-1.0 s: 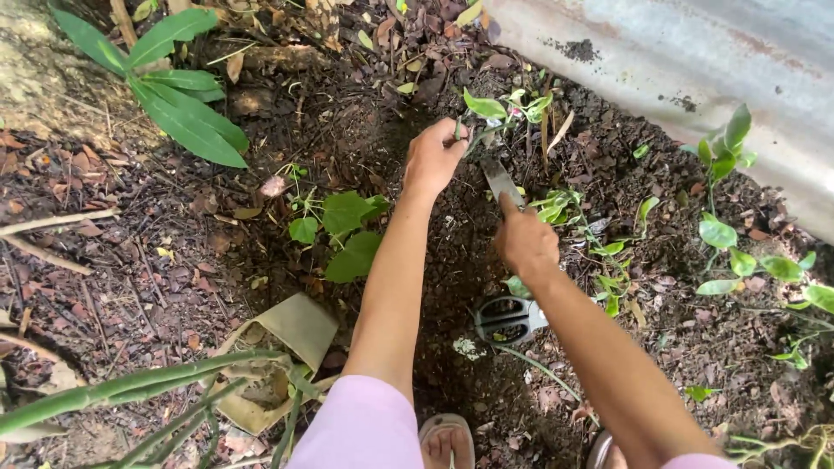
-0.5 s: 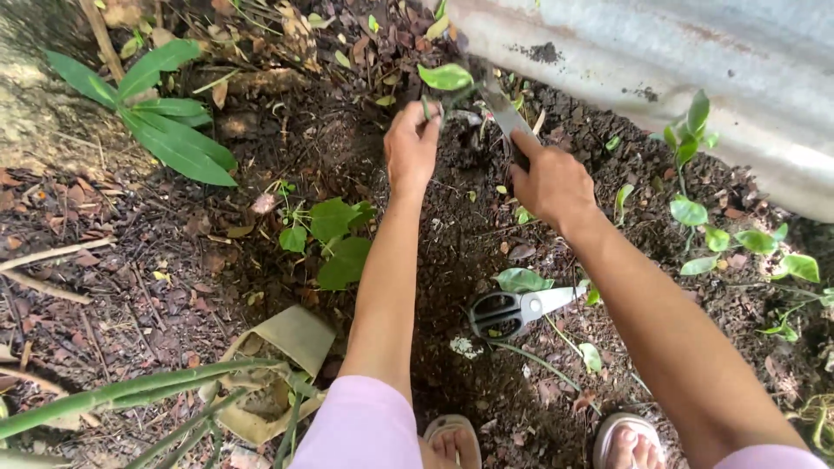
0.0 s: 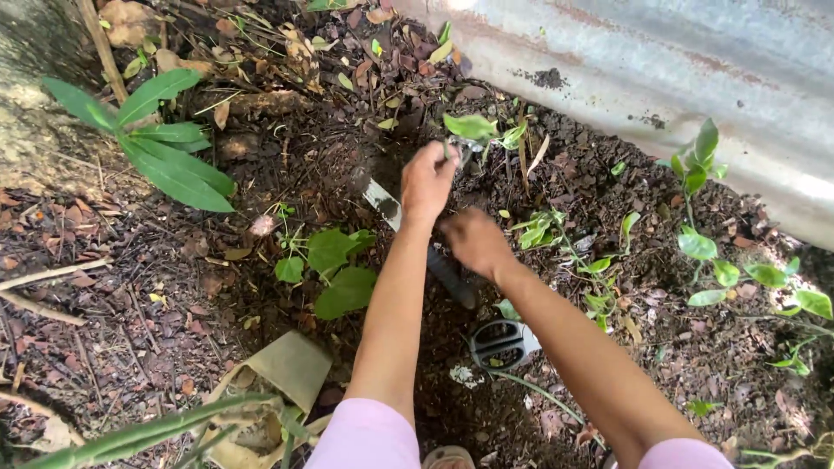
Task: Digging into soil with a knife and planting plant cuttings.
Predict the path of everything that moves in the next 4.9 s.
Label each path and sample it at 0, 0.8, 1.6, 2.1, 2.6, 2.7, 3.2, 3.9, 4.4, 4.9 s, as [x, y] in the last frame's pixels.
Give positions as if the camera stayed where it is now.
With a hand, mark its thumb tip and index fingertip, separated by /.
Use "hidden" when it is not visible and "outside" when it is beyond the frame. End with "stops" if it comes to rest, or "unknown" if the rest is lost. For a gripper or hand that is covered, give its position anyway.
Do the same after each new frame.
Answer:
leafy plant cutting: [480, 134] [476, 138] [475, 140] [475, 141] [477, 136] [474, 132] [479, 156] stops
left hand: [455, 158]/[454, 155] [456, 176]/[453, 170] [451, 172]/[450, 168] [455, 196]/[435, 141] [445, 180]/[443, 166] [446, 180]/[443, 155] [435, 187]/[437, 158] [419, 207]/[419, 161] [432, 236]/[480, 141] [457, 244]/[476, 176]
right hand: [439, 233]/[440, 226] [483, 182]/[482, 153] [447, 123]/[447, 98] [464, 194]/[500, 151] [466, 174]/[495, 140] [465, 173]/[496, 135] [493, 169]/[493, 144] [720, 194]/[723, 171] [617, 227]/[625, 169] [591, 248]/[604, 189]

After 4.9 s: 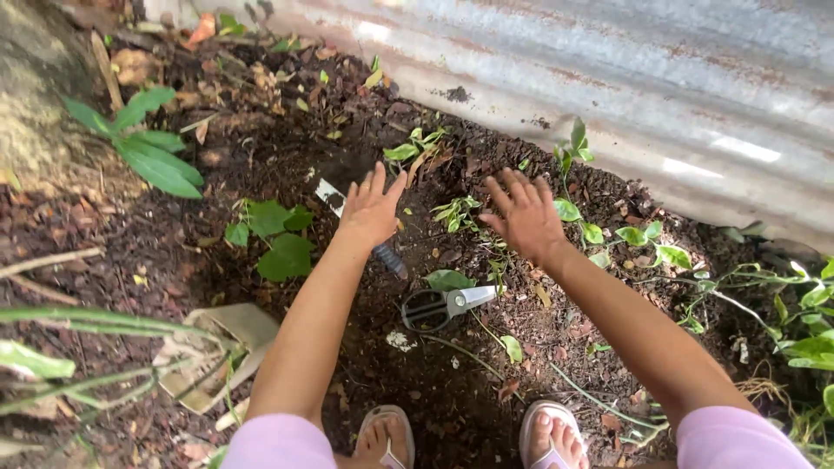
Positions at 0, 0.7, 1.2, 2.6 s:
left hand: [393, 220]/[402, 171] [496, 178]/[494, 107] [507, 182]/[511, 110] [553, 199]/[521, 206]
right hand: [482, 214]/[489, 174] [584, 170]/[620, 126] [595, 163]/[626, 119] [657, 173]/[651, 185]

